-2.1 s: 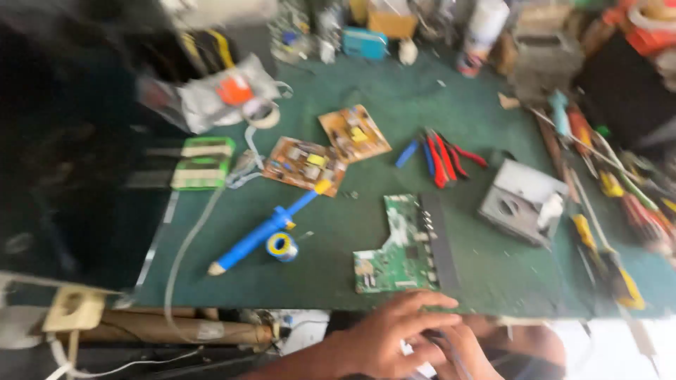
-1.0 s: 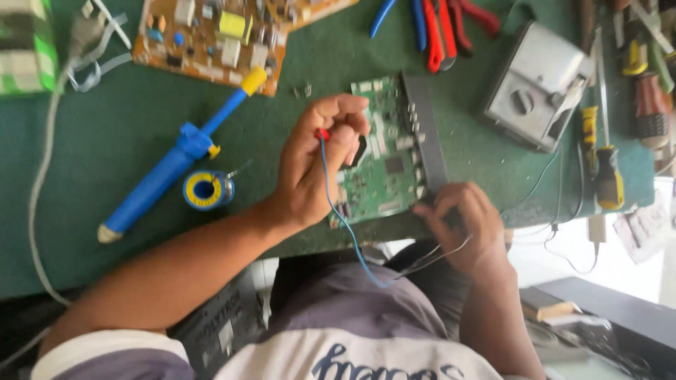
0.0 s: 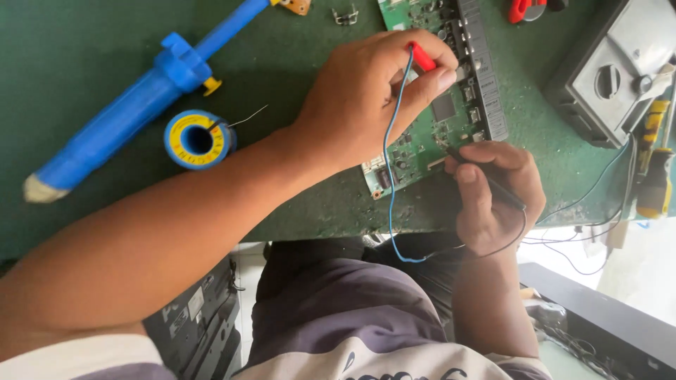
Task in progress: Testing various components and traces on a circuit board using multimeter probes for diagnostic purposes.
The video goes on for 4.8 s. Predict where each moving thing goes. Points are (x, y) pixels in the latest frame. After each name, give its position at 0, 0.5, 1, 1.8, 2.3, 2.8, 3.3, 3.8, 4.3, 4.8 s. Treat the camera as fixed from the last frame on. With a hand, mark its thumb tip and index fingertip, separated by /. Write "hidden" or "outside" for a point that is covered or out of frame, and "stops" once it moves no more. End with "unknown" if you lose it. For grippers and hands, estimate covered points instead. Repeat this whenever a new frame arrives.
green circuit board: (437, 99) (440, 109) (452, 125) (460, 130) (462, 125) stops
red multimeter probe: (424, 59) (417, 78) (428, 86) (435, 117) (445, 139) (448, 141) (447, 139) (439, 144) (443, 138) (444, 139)
black multimeter probe: (488, 179) (483, 192) (545, 190) (494, 209) (481, 207) (477, 206) (476, 202) (483, 202) (484, 201) (476, 202)
left hand: (451, 72)/(445, 78) (437, 97)/(424, 101) (450, 109)/(444, 114) (451, 140)/(439, 131) (452, 157)/(436, 140) (453, 154)/(444, 134) (451, 153)/(445, 131) (446, 156)/(446, 146) (449, 152)/(438, 141) (448, 154)/(442, 134)
right hand: (467, 165)/(470, 156) (460, 175)/(462, 170) (539, 180)/(538, 152) (463, 195)/(467, 183) (451, 189)/(453, 190) (449, 190)/(450, 192) (446, 184)/(449, 188) (458, 187)/(458, 190) (451, 180)/(457, 188) (444, 185)/(449, 186)

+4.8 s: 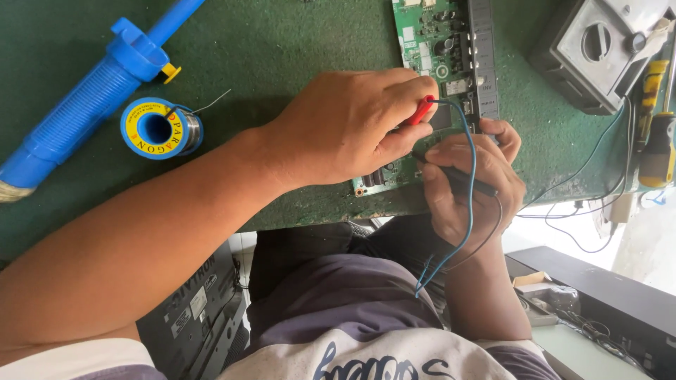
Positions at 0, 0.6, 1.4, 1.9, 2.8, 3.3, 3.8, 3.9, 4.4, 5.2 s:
green circuit board: (443, 96) (443, 96) (443, 96) (443, 96) (443, 96) (443, 96) (443, 96) (441, 98) (424, 90) (406, 93)
red multimeter probe: (420, 112) (422, 112) (421, 112) (421, 113) (420, 112) (420, 112) (417, 113) (416, 105) (392, 46) (380, 20)
black multimeter probe: (459, 177) (461, 177) (461, 177) (458, 178) (460, 176) (465, 176) (476, 178) (493, 180) (504, 164) (536, 167)
left hand: (426, 128)/(418, 107) (427, 128)/(421, 108) (427, 128)/(419, 107) (425, 127)/(420, 106) (425, 129)/(414, 113) (426, 126)/(412, 113) (426, 129)/(415, 117) (430, 124)/(412, 117) (423, 64)/(408, 66) (413, 36)/(399, 41)
right hand: (426, 161)/(431, 163) (429, 162)/(432, 163) (431, 160)/(434, 164) (425, 162)/(430, 164) (429, 160)/(432, 161) (432, 161)/(435, 160) (444, 159)/(448, 163) (457, 161)/(461, 158) (480, 152)/(485, 148) (510, 160)/(503, 152)

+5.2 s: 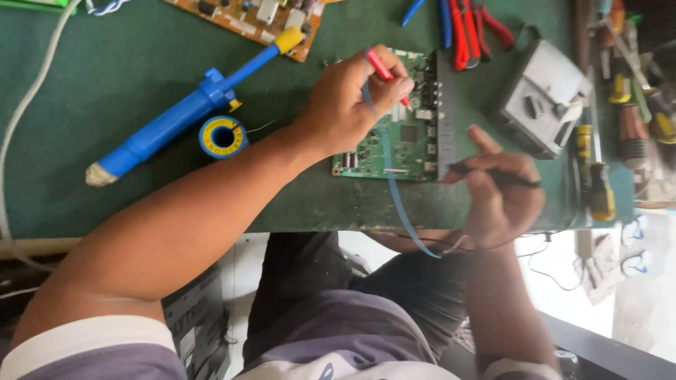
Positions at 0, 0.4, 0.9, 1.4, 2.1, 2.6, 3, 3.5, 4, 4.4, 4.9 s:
green circuit board: (404, 120) (387, 110) (400, 89) (401, 102) (396, 99) stops
red multimeter probe: (387, 75) (383, 73) (368, 82) (368, 96) stops
black multimeter probe: (496, 176) (423, 113) (433, 121) (426, 123) (424, 121) stops
left hand: (408, 84)/(399, 89) (398, 80)/(404, 69) (350, 86)/(377, 82) (355, 187)/(364, 116) (357, 185)/(362, 120) (357, 188)/(360, 121) (357, 188)/(361, 120) (358, 188)/(361, 121) (357, 188)/(362, 120) (358, 182)/(362, 119) (357, 182)/(361, 122)
right hand: (477, 170)/(473, 168) (397, 125)/(395, 120) (405, 131)/(403, 124) (396, 132)/(398, 123) (394, 131)/(396, 125) (394, 131)/(397, 125) (394, 130)/(398, 126) (391, 130)/(395, 124) (391, 125)/(397, 123) (391, 128)/(397, 123) (388, 123)/(392, 124)

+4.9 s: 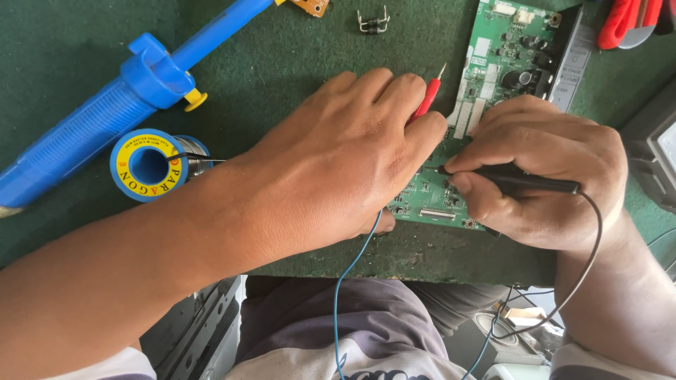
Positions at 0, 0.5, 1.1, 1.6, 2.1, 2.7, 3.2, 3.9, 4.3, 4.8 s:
black multimeter probe: (511, 178) (512, 178) (511, 179) (513, 179) (512, 178) (507, 177) (507, 176) (508, 175) (522, 209) (484, 196)
right hand: (452, 169)/(458, 166) (453, 168)/(457, 167) (453, 169)/(458, 166) (455, 173)/(457, 166) (457, 163)/(459, 165) (454, 167)/(454, 167) (455, 166)/(454, 166) (456, 164)/(456, 164) (458, 191)/(459, 191) (431, 185)/(431, 182)

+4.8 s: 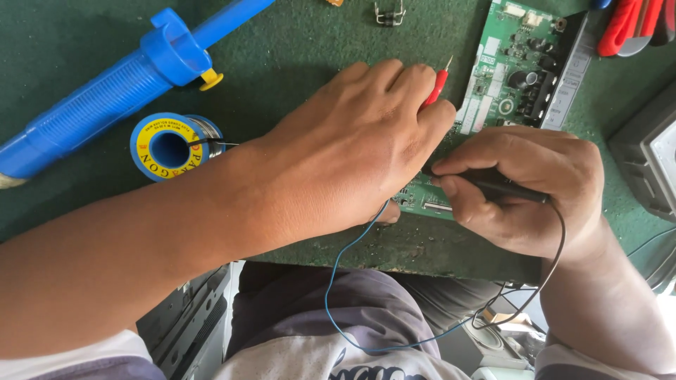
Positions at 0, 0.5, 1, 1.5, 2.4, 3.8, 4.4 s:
green circuit board: (484, 118) (485, 120) (484, 119) (484, 118) (485, 117) (480, 133) (479, 123)
red multimeter probe: (434, 90) (435, 91) (435, 91) (434, 90) (435, 89) (602, 184) (491, 188)
black multimeter probe: (492, 186) (493, 184) (490, 183) (491, 183) (490, 182) (585, 207) (492, 209)
left hand: (389, 212)/(414, 131) (389, 213)/(412, 138) (388, 212)/(413, 138) (386, 214)/(412, 138) (387, 213)/(412, 139) (412, 118)/(398, 124) (374, 191)/(401, 135)
right hand: (442, 174)/(441, 171) (446, 171)/(441, 171) (441, 171)/(439, 170) (441, 171)/(439, 170) (441, 171)/(438, 170) (516, 157)/(517, 157) (438, 175)/(439, 172)

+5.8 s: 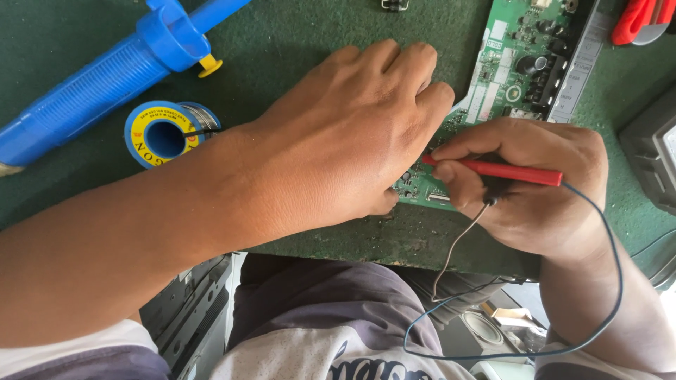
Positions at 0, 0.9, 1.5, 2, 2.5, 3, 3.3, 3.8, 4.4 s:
red multimeter probe: (496, 170) (493, 197) (488, 198) (493, 194) (494, 196) (493, 198) (493, 198) (492, 198) (665, 183)
black multimeter probe: (496, 192) (490, 215) (486, 215) (491, 213) (490, 215) (489, 218) (489, 219) (488, 219) hidden
left hand: (378, 182)/(405, 127) (382, 183)/(408, 126) (387, 184)/(410, 126) (383, 185)/(410, 130) (387, 188)/(409, 127) (385, 190)/(410, 130) (384, 188)/(411, 130) (384, 190)/(410, 129) (387, 195)/(411, 121)
right hand: (442, 159)/(442, 156) (435, 172)/(439, 178) (436, 176)/(439, 177) (439, 173)/(442, 177) (445, 169)/(443, 178) (444, 169)/(443, 178) (446, 167)/(442, 177) (443, 171)/(442, 178) (648, 184)/(607, 155)

